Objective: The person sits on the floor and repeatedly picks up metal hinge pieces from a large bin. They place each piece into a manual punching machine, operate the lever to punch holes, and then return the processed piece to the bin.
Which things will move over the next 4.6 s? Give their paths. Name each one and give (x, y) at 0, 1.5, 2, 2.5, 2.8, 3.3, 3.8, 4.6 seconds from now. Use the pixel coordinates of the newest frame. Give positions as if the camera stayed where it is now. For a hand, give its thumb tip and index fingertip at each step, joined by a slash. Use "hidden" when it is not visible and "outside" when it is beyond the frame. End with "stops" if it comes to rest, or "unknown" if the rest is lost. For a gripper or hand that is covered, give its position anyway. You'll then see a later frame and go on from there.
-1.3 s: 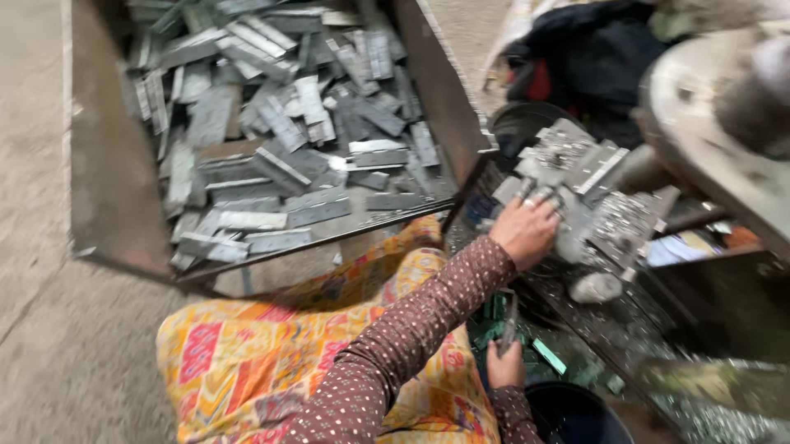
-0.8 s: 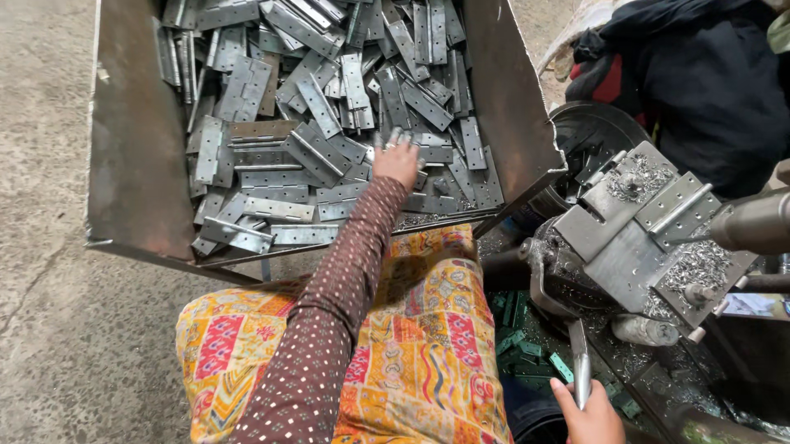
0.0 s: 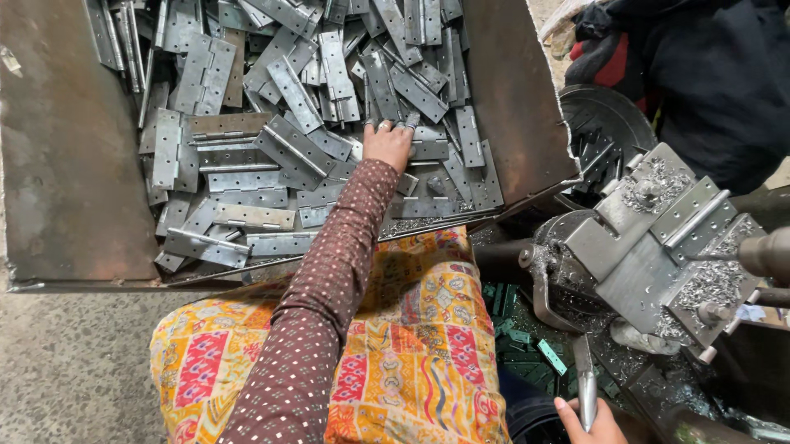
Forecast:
metal lever handle: (586, 382) (580, 391) (524, 357) (547, 368) (534, 363) (527, 365) (540, 380) (580, 387)
steel hinge: (694, 218) (694, 218) (698, 209) (714, 194) hidden hidden hidden hidden
steel hinge: (417, 146) (786, 434) (765, 373) (780, 344) (784, 341) (789, 313) (789, 293) outside
left hand: (412, 151)/(407, 137) (649, 372)/(626, 324) (631, 319)/(630, 302) (642, 304)/(635, 288) (631, 307)/(627, 292) (648, 294)/(639, 283) (658, 272)/(646, 266) (637, 400)/(645, 385)
right hand: (560, 404)/(573, 407) (556, 414)/(578, 413) (513, 380)/(528, 382) (527, 393)/(546, 395) (513, 384)/(532, 384) (511, 381)/(528, 382) (524, 397)/(541, 397) (552, 412)/(576, 413)

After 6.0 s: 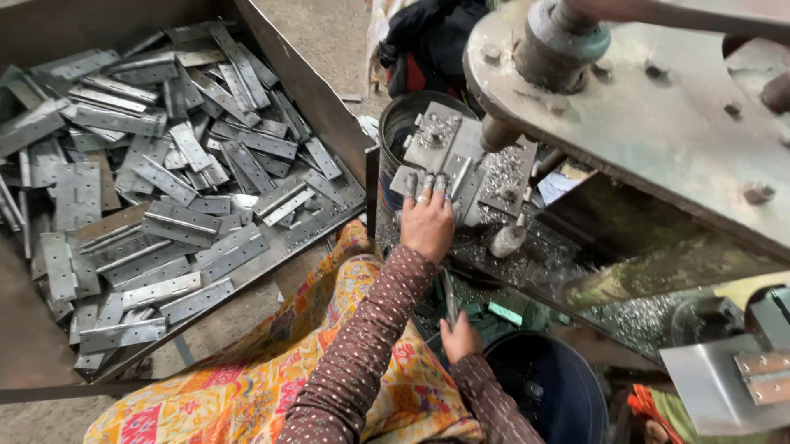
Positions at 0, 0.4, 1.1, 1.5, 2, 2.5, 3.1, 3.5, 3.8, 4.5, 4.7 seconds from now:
metal lever handle: (449, 298) (446, 299) (441, 303) (460, 296) (451, 309) (453, 304) (455, 304) (463, 291) stops
steel hinge: (459, 179) (459, 181) (456, 172) (468, 165) (467, 165) (469, 153) (476, 145) stops
steel hinge: (284, 201) (284, 201) (284, 201) (284, 201) (284, 201) (284, 201) (284, 201) (284, 201) (282, 191) (426, 193) (460, 205)
left hand: (449, 209)/(444, 205) (445, 214)/(443, 204) (445, 202)/(439, 194) (451, 205)/(447, 201) (450, 206)/(445, 201) (455, 193)/(450, 192) (455, 203)/(453, 197) (303, 214)/(285, 190) (282, 214)/(281, 211) (422, 226)/(419, 206) (464, 239)/(442, 213)
right hand: (445, 316)/(463, 310) (442, 319)/(456, 314) (437, 320)/(451, 319) (451, 327)/(470, 324) (444, 325)/(459, 322) (446, 324)/(459, 326) (445, 322)/(458, 321) (450, 315)/(468, 321) (451, 313)/(468, 320) (454, 310)/(477, 310) (455, 311)/(478, 311)

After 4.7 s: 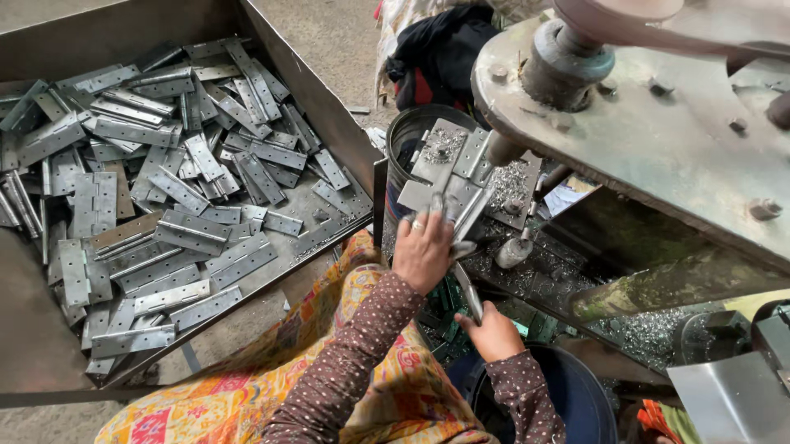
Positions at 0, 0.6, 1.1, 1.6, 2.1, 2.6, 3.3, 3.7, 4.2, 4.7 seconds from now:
metal lever handle: (469, 294) (471, 294) (459, 304) (455, 308) (456, 303) (462, 304) (464, 301) (453, 311) (451, 306) (468, 300)
steel hinge: (478, 154) (480, 145) (483, 137) (476, 130) hidden hidden hidden hidden hidden hidden
steel hinge: (465, 210) (467, 198) (471, 186) (466, 177) (464, 177) (467, 176) (473, 163) (471, 161) (478, 149) (463, 206)
left hand: (468, 244)/(446, 217) (454, 233)/(450, 223) (452, 227)/(450, 217) (452, 206)/(450, 199) (451, 204)/(448, 202) (456, 204)/(452, 202) (463, 201)/(458, 199) (460, 209)/(456, 205) (462, 188)/(459, 187) (453, 245)/(452, 228)
right hand: (458, 316)/(481, 316) (460, 315)/(481, 314) (447, 328)/(462, 322) (448, 323)/(465, 319) (449, 325)/(465, 326) (450, 329)/(463, 332) (455, 330)/(470, 332) (445, 329)/(460, 324) (443, 327)/(460, 321) (455, 320)/(473, 322)

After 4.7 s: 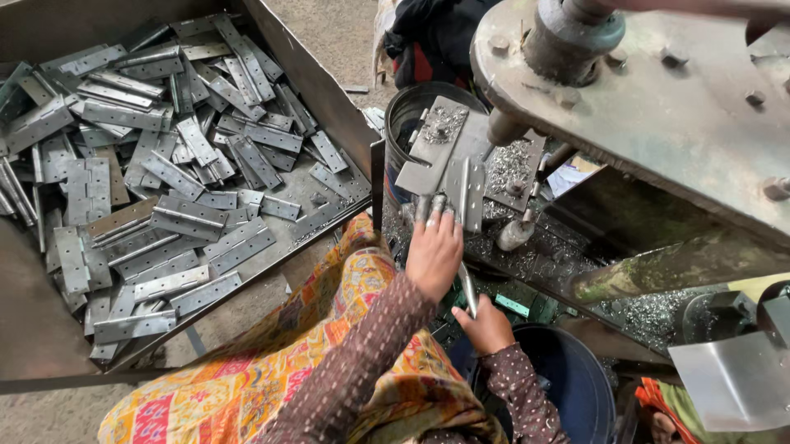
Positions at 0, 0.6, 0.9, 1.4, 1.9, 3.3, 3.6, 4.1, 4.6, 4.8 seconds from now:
metal lever handle: (469, 289) (469, 284) (469, 287) (456, 300) (457, 298) (455, 294) (453, 299) (459, 290) stops
steel hinge: (464, 194) (447, 182) (458, 183) (468, 174) (467, 162) (474, 152) (476, 152) (481, 132) stops
left hand: (454, 234)/(453, 216) (479, 200)/(474, 192) (458, 218)/(439, 190) (453, 208)/(452, 197) (455, 195)/(452, 188) (459, 192)/(456, 190) (458, 198)/(454, 195) (461, 180)/(458, 178) stops
right hand: (456, 309)/(474, 311) (457, 309)/(473, 312) (456, 312)/(473, 314) (444, 315)/(460, 311) (448, 315)/(462, 314) (449, 315)/(464, 312) (448, 317)/(461, 316) (446, 314)/(459, 316) (450, 312)/(466, 311) (447, 312)/(464, 308)

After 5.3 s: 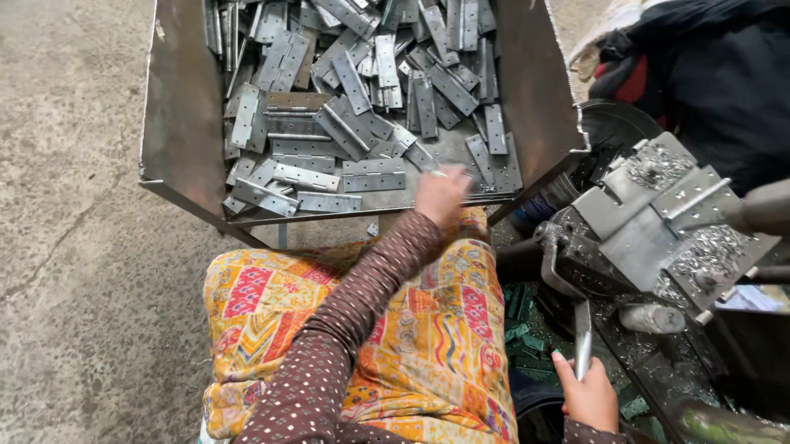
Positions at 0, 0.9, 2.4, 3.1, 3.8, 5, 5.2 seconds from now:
metal lever handle: (583, 340) (589, 331) (573, 335) (547, 335) (546, 333) (549, 335) (560, 335)
steel hinge: (695, 201) (695, 201) (695, 201) (713, 184) hidden hidden hidden
steel hinge: (374, 175) (374, 175) (658, 238) (669, 238) (678, 222) (689, 203) (693, 198)
left hand: (460, 191)/(465, 184) (354, 178)/(354, 157) (627, 290)/(636, 276) (627, 268)/(617, 256) (629, 251)/(626, 243) (658, 221)/(649, 218) (648, 221)/(637, 220)
right hand: (556, 357)/(570, 373) (562, 347)/(571, 360) (550, 351)/(564, 361) (523, 343)/(539, 347) (528, 345)/(542, 352) (531, 347)/(549, 352) (537, 354)/(553, 362)

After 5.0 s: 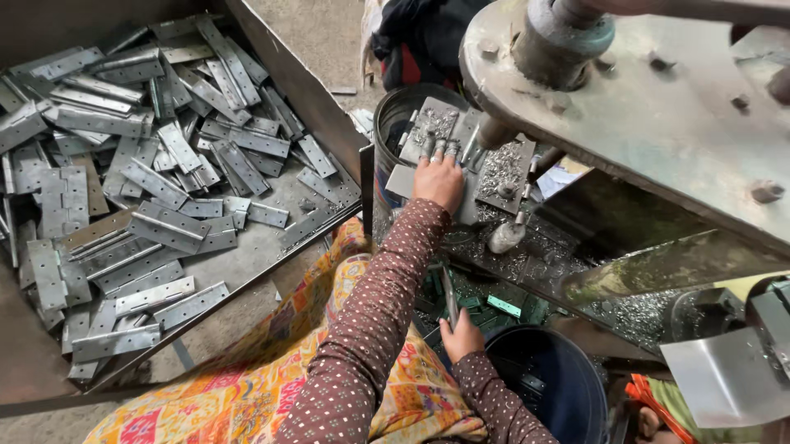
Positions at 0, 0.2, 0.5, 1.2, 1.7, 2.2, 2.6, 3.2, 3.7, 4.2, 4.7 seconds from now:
metal lever handle: (449, 298) (455, 293) (446, 297) (453, 284) (438, 283) (454, 278) (451, 299) (444, 297) (454, 292) (448, 302) (444, 292)
steel hinge: (469, 147) (472, 142) (473, 142) (453, 219) (435, 179) (456, 182) (463, 180) (459, 178) (459, 169) (459, 174) (467, 150)
left hand: (457, 171)/(452, 170) (454, 173)/(449, 176) (457, 171)/(453, 171) (440, 247)/(442, 234) (438, 209)/(441, 187) (448, 218)/(443, 202) (452, 216)/(447, 200) (443, 208)/(442, 197) (445, 203)/(442, 195) (444, 211)/(440, 204) (448, 203)/(445, 198)

